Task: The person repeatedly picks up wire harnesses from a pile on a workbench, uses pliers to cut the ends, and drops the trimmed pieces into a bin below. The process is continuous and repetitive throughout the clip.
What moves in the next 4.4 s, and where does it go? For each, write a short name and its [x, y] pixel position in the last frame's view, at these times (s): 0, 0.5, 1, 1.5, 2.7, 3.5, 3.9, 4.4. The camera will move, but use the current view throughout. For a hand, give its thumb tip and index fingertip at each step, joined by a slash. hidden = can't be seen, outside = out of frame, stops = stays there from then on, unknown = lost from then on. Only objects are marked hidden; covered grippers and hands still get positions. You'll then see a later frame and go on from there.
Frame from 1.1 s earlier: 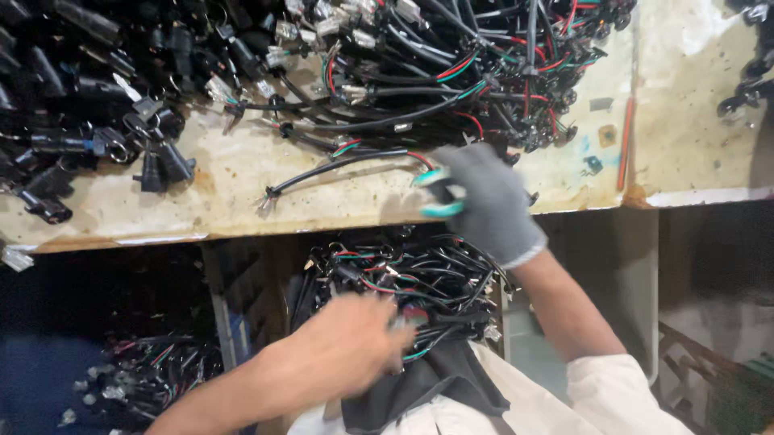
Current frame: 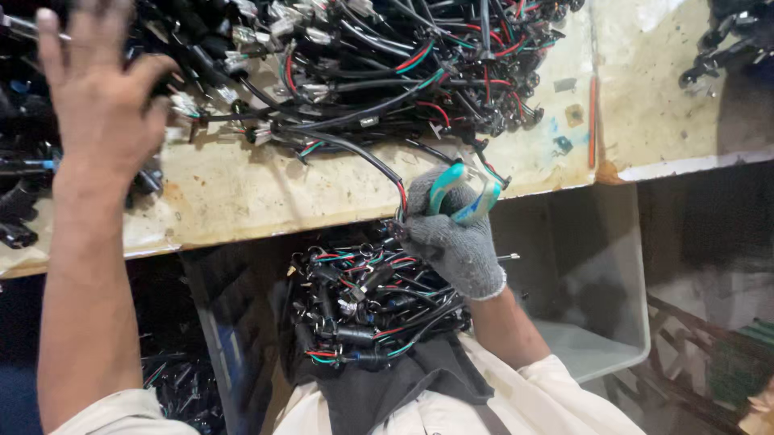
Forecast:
teal-handled pliers: [464, 197] [471, 190] [395, 313] [423, 275] [406, 202] [405, 207] [407, 198] [411, 222]
black wire harness: [360, 151] [350, 145] [296, 212] [306, 206] hidden hidden hidden hidden
black wire harness: hidden hidden hidden hidden hidden [358, 174] [355, 158] [354, 169]
black ignition switch barrel: hidden [352, 233] [358, 261] [369, 258] hidden hidden hidden hidden
black ignition switch barrel: [148, 176] [148, 176] [148, 176] [148, 176] [139, 178] [297, 238] [354, 241] [366, 234]
left hand: [166, 97]/[166, 68] [349, 249]/[352, 221] [371, 269]/[384, 251] [382, 269]/[376, 250] [171, 182]/[115, 156] [301, 240]/[302, 220] [358, 254]/[361, 232] [372, 244]/[367, 220]
right hand: [418, 231]/[422, 208] [424, 227]/[434, 213] [403, 284]/[385, 267] [393, 259]/[394, 252] [421, 195]/[425, 179] [421, 203]/[420, 187] [409, 211]/[413, 197] [380, 236]/[382, 225]

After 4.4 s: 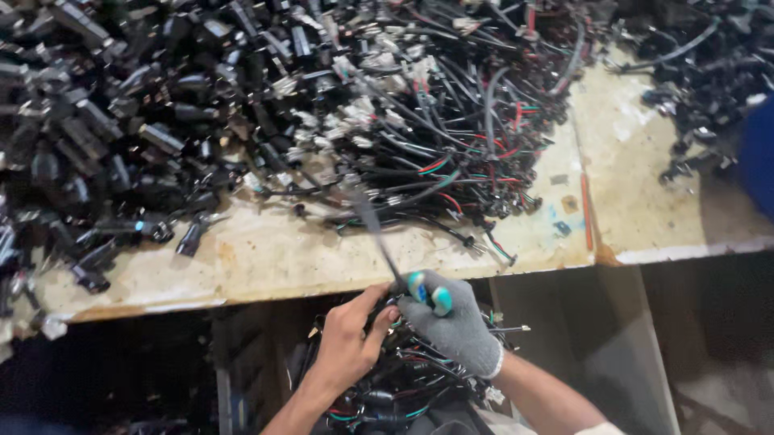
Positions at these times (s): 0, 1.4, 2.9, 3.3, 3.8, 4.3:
teal-handled pliers: [429, 294] [551, 235] [425, 286] [434, 293] [480, 200] hidden
black wire harness: hidden [455, 249] [371, 227] [335, 240] [351, 300] [435, 351]
black ignition switch barrel: [389, 302] [439, 373] hidden hidden hidden hidden
black ignition switch barrel: hidden hidden [385, 293] [378, 291] [413, 337] [436, 400]
left hand: [394, 312]/[390, 290] [415, 392]/[430, 374] [382, 296]/[393, 289] [384, 296]/[389, 284] [403, 340]/[407, 288] [435, 422]/[428, 392]
right hand: [402, 305]/[403, 295] [501, 228]/[505, 229] [409, 287]/[410, 273] [418, 284]/[416, 276] [446, 223]/[444, 209] unknown

